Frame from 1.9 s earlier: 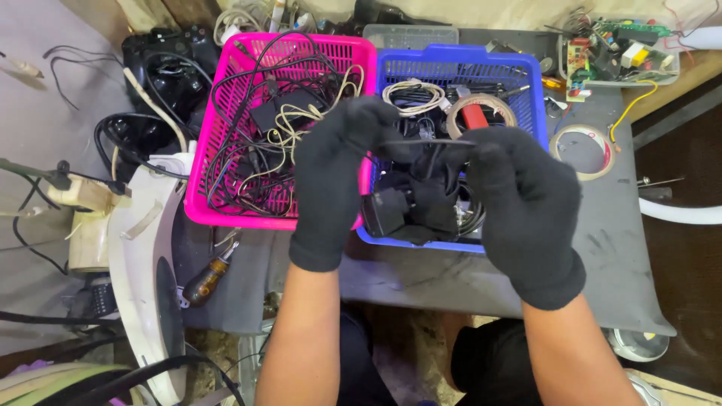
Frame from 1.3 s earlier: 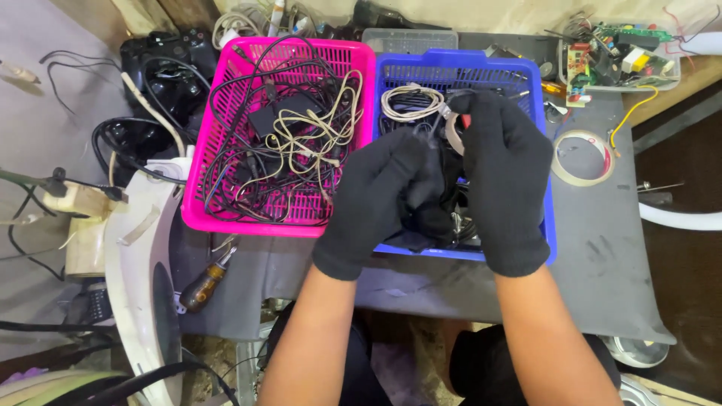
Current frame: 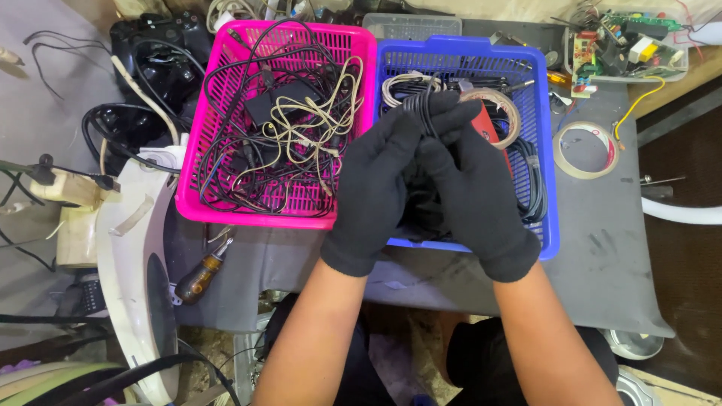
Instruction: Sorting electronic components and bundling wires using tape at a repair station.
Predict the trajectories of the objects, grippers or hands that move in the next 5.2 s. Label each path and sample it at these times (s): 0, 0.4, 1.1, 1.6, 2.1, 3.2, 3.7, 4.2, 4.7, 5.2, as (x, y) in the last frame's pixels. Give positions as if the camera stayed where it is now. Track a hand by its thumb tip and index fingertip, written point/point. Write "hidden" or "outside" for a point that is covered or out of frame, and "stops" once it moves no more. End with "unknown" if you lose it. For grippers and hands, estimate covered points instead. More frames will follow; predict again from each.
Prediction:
thin black cable: (422, 115) (414, 125) (437, 105) (422, 125) (421, 126) (410, 111) (392, 122) (396, 133) (408, 142) (428, 140)
left hand: (423, 112)/(441, 95) (411, 131)/(411, 110) (430, 115)/(424, 97) (414, 126)/(423, 141) (416, 123)/(417, 107) (404, 117)/(396, 74) (392, 121)/(400, 118) (378, 130)/(393, 133) (391, 157)/(407, 110) (403, 147)/(407, 141)
right hand: (417, 137)/(419, 126) (417, 149)/(410, 148) (425, 134)/(435, 114) (450, 136)/(435, 161) (443, 131)/(438, 110) (411, 139)/(408, 105) (410, 145)/(403, 108) (416, 145)/(408, 113) (429, 142)/(416, 117) (450, 125)/(427, 117)

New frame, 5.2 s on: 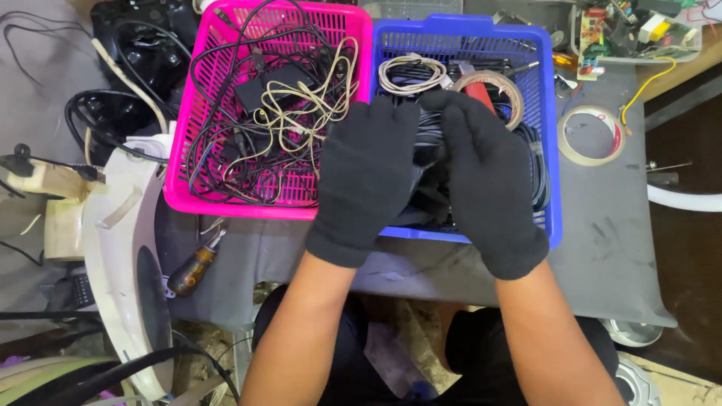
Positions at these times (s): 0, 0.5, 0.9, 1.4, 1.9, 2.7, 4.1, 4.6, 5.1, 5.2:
thin black cable: (428, 129) (419, 138) (416, 132) (414, 118) (393, 120) (410, 122) (400, 157) (410, 150) stops
left hand: (400, 136)/(405, 130) (438, 162)/(411, 125) (389, 156)/(407, 123) (379, 140)/(394, 108) (364, 135)/(370, 124) (392, 131)/(383, 135) (389, 146)/(395, 156) (393, 156)/(401, 126) (385, 162)/(404, 141) (379, 168)/(401, 138)
right hand: (451, 113)/(426, 104) (445, 120)/(420, 107) (437, 124)/(410, 105) (418, 141)/(429, 166) (441, 119)/(434, 119) (416, 149)/(411, 167) (431, 168)/(392, 124) (438, 163)/(408, 127) (430, 172)/(403, 133) (428, 163)/(406, 134)

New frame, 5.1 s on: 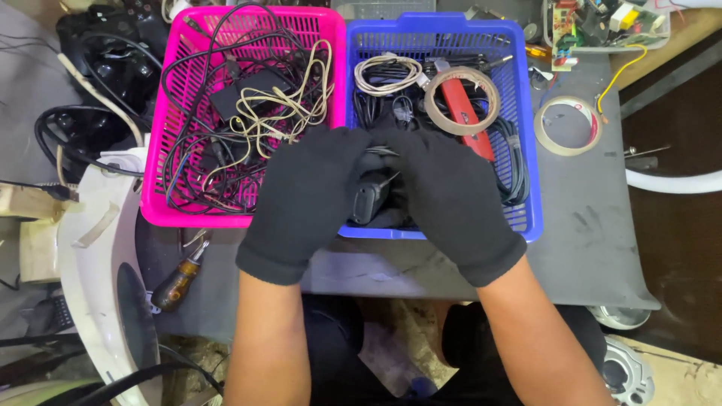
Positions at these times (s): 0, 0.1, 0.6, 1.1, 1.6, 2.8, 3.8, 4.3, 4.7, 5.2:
roll of clear tape: (461, 100) (461, 100) (460, 101) (471, 81) (465, 111) (414, 124) (432, 120) (434, 130) (440, 142) (425, 159)
left hand: (360, 166)/(377, 144) (353, 172)/(374, 141) (367, 176)/(354, 165) (376, 176)/(386, 128) (361, 169)/(361, 148) (348, 169)/(355, 169) (353, 166)/(358, 165) (355, 164)/(359, 164) (354, 156)/(356, 160) (363, 146)/(369, 147)
right hand: (405, 173)/(375, 136) (401, 164)/(377, 137) (498, 118)/(495, 82) (455, 118)/(467, 111) (419, 150)/(434, 124) (424, 180)/(406, 166) (432, 175)/(397, 143) (415, 146)/(417, 137) (455, 132)/(444, 126) (409, 118)/(412, 127)

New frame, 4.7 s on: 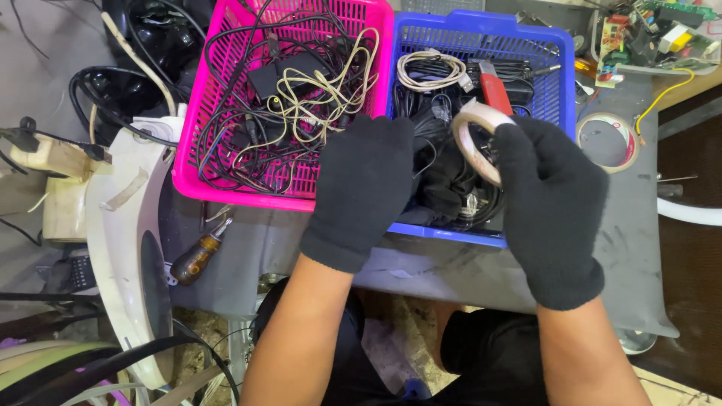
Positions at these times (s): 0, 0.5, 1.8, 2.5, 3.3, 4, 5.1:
thin black cable: (422, 144) hidden hidden (434, 140) (441, 134) (456, 111) (449, 116)
roll of clear tape: (487, 142) (472, 157) (476, 157) (481, 179) (464, 196) (460, 186) (461, 185)
left hand: (397, 147)/(399, 151) (410, 137)/(414, 140) (401, 140)/(408, 146) (416, 137)/(415, 147) (427, 125)/(426, 119) (437, 129)/(433, 106) (429, 137)/(425, 122)
right hand: (512, 132)/(498, 126) (470, 113)/(467, 123) (432, 107)/(469, 141) (468, 129)/(440, 135) (452, 121)/(438, 140) (485, 118)/(489, 71) (464, 128)/(472, 166)

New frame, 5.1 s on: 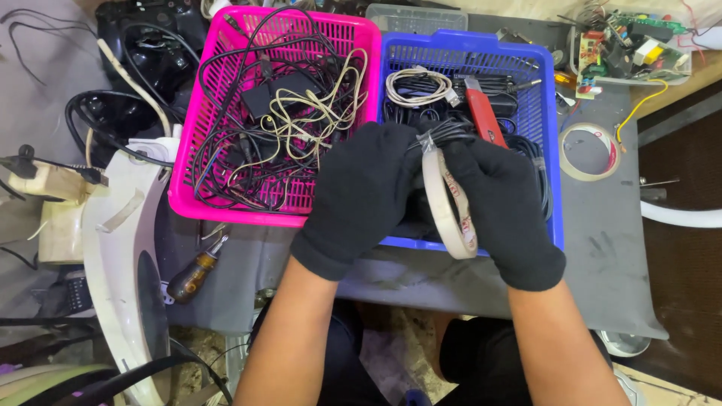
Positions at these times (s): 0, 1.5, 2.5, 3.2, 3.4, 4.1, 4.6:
thin black cable: (434, 136) (427, 122) (415, 117) (434, 136) (435, 137) (438, 140) (436, 143)
roll of clear tape: (449, 203) (423, 194) (434, 195) (421, 220) (431, 180) (425, 246) (428, 238)
left hand: (416, 158)/(412, 143) (407, 121)/(403, 163) (396, 118)/(393, 158) (413, 131)/(402, 170) (415, 134)/(406, 167) (424, 132)/(402, 167) (417, 135)/(416, 160)
right hand: (450, 147)/(459, 184) (450, 145)/(445, 111) (435, 195)/(437, 206) (416, 183)/(406, 148) (466, 176)/(445, 126) (428, 217)/(439, 228) (396, 230)/(392, 239)

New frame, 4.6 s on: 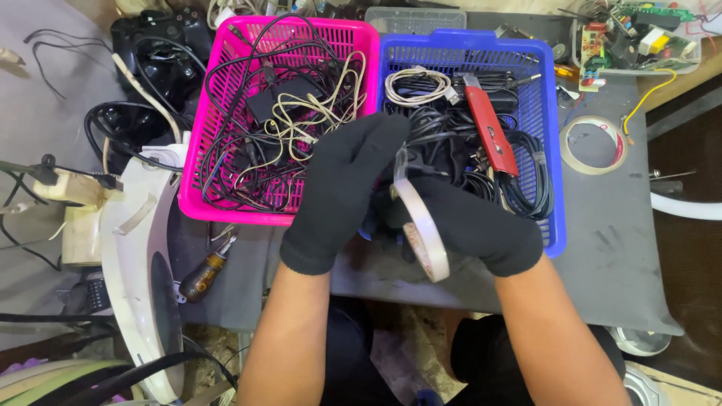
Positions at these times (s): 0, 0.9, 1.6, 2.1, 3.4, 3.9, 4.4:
thin black cable: (420, 135) (424, 138) (432, 144) (430, 138) (440, 168) (466, 118) (461, 129)
roll of clear tape: (421, 230) (390, 202) (415, 224) (391, 225) (421, 227) (471, 157) (468, 141)
left hand: (400, 128)/(402, 153) (402, 158)/(406, 127) (407, 138)/(425, 139) (406, 136)/(407, 163) (426, 155)/(417, 177) (468, 156)/(421, 117) (475, 169)/(480, 148)
right hand: (389, 223)/(386, 232) (423, 181)/(422, 177) (436, 197)/(449, 224) (418, 182)/(429, 103) (447, 176)/(441, 163) (498, 124)/(490, 110) (498, 136)/(482, 130)

